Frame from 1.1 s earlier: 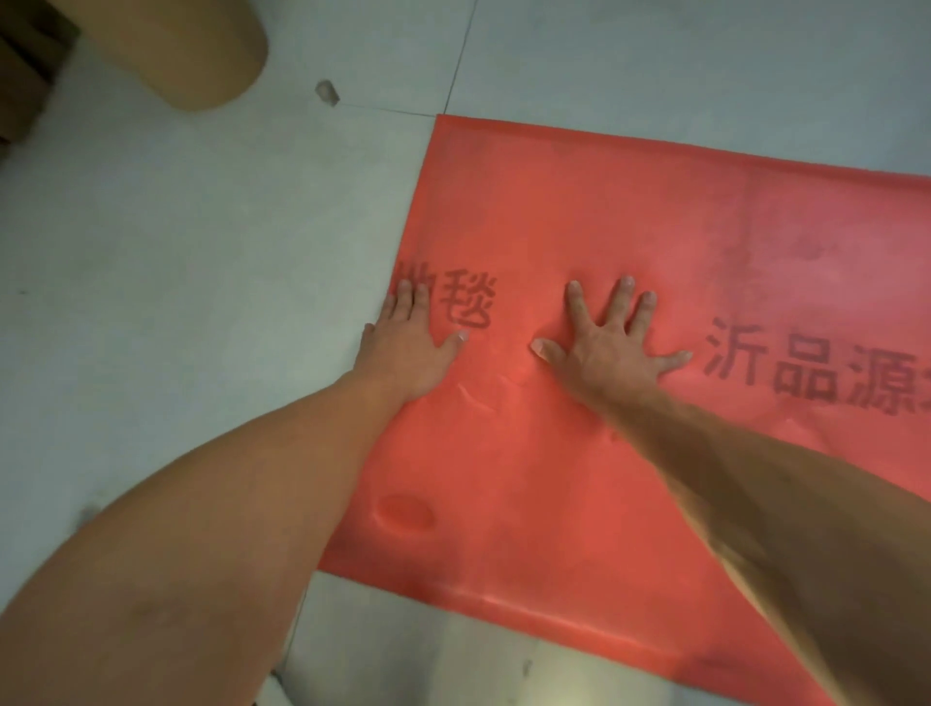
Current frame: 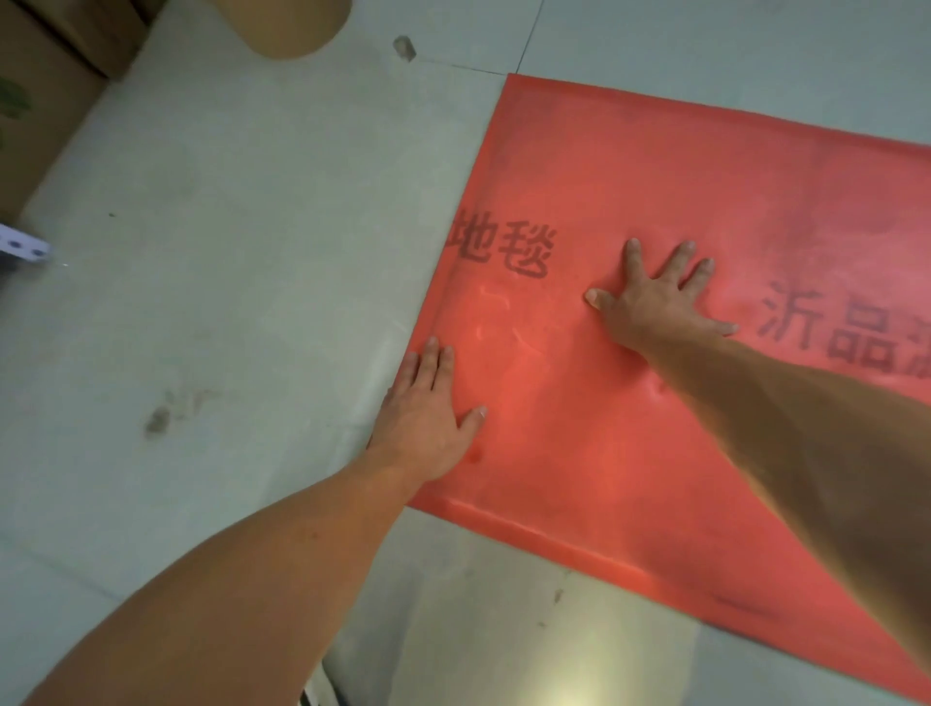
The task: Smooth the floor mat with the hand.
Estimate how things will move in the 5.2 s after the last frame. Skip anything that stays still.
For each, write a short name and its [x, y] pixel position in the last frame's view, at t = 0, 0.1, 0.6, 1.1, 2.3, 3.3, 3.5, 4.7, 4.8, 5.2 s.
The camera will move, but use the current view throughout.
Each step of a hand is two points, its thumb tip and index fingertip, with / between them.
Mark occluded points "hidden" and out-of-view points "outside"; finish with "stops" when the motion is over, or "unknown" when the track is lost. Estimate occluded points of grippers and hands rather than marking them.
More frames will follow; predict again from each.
left hand: [481, 402]/[442, 340] [473, 425]/[436, 358] [473, 473]/[430, 374] [458, 507]/[429, 374] [502, 496]/[510, 372] [567, 537]/[622, 422] [569, 538]/[621, 424] [696, 520]/[738, 402] stops
right hand: [587, 290]/[632, 241] [589, 291]/[632, 242] [561, 323]/[593, 277] [525, 528]/[547, 404] [614, 568]/[652, 454] [703, 594]/[784, 506] [740, 613]/[834, 534] [784, 358]/[822, 304] [802, 355]/[841, 306] outside

